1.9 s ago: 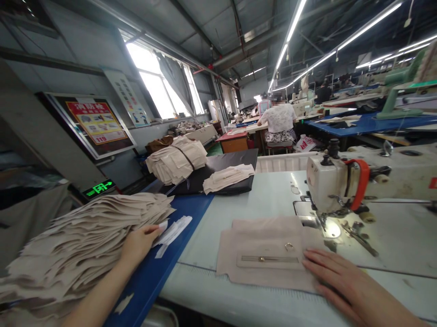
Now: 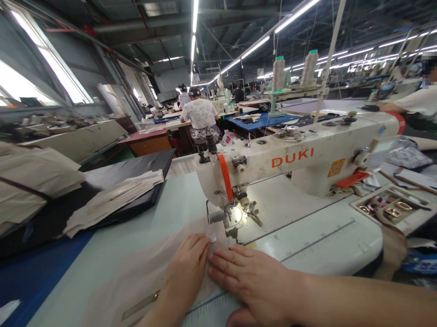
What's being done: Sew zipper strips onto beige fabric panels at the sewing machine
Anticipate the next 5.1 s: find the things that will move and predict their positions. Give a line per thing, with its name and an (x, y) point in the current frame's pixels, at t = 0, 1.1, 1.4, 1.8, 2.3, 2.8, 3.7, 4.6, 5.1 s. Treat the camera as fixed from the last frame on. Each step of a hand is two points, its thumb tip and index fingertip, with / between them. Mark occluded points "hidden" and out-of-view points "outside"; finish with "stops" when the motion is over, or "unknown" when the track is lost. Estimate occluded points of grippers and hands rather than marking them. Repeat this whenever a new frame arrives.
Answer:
beige fabric panel with zipper: (156, 283) (156, 284) (158, 283) (157, 282) (159, 281) (161, 278) (158, 282) (174, 252) (174, 250)
small white label strip: (212, 240) (212, 237) (184, 250) (186, 248) (189, 246) (191, 243) (190, 250) (201, 227) (202, 224)
left hand: (203, 245)/(212, 246) (206, 244)/(212, 243) (209, 250)/(219, 249) (210, 249)/(223, 246) (215, 248)/(226, 247) (215, 247)/(228, 243) (219, 257)/(227, 244) (226, 235)/(232, 225) (227, 234)/(232, 224)
right hand: outside/(208, 270) outside/(209, 273) outside/(209, 274) (227, 307)/(220, 276) (228, 309)/(220, 277) (229, 310)/(221, 276) (231, 247)/(230, 243) (234, 231)/(237, 231) (234, 229)/(238, 230)

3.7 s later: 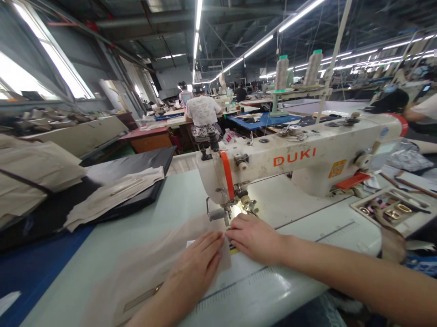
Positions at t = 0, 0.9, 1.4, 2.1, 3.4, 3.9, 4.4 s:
beige fabric panel with zipper: (158, 274) (176, 243) (177, 241) (183, 240) (13, 276) (99, 203) (102, 204)
small white label strip: (190, 243) (200, 225) (200, 224) hidden hidden hidden hidden
left hand: (218, 253)/(226, 241) (225, 232)/(232, 222) (226, 231)/(232, 221) (227, 229)/(231, 221) (1, 269)/(40, 256) (125, 206)/(119, 197) unknown
right hand: (230, 243)/(230, 240) (234, 229)/(236, 229) (233, 226)/(237, 228) (235, 224)/(238, 227) (238, 234)/(234, 241) (241, 239)/(234, 236) (243, 238)/(236, 236)

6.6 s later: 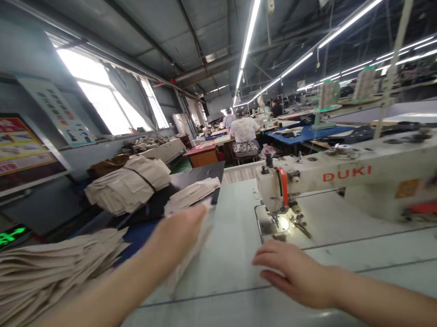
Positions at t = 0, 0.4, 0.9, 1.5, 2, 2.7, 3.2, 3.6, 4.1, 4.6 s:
beige fabric panel with zipper: (190, 250) (231, 261) (222, 265) (236, 269) stops
left hand: (202, 217)/(204, 223) (251, 239)/(257, 231) (255, 259)/(256, 241) (127, 268)/(131, 256) (118, 280)/(123, 281) (117, 276)/(118, 283) (123, 275)/(121, 282) unknown
right hand: (263, 272)/(252, 270) (279, 290)/(271, 284) (278, 280)/(265, 267) (277, 274)/(264, 265) (276, 274)/(266, 268) (276, 271)/(267, 268) stops

